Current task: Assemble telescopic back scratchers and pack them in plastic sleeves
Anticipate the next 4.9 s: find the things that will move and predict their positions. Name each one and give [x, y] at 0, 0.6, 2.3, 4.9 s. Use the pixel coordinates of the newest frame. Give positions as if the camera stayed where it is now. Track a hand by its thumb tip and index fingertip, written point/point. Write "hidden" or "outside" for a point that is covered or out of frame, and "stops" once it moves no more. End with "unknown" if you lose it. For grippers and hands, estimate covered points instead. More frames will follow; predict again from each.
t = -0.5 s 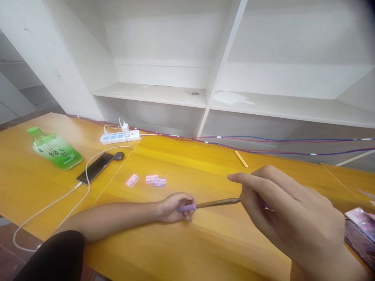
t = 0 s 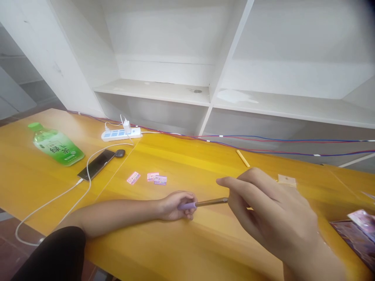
purple telescopic back scratcher: [209, 202] [202, 202] [185, 205] [203, 182]
clear plastic sleeve: [291, 187] [291, 187] [291, 187] [309, 170]
left hand: [194, 198]/[192, 202] [194, 196]/[191, 201] [196, 197]/[194, 202] [198, 203]/[203, 187]
right hand: [234, 186]/[223, 182] [222, 188]/[212, 185] [193, 191]/[190, 195] [284, 162]/[282, 169]

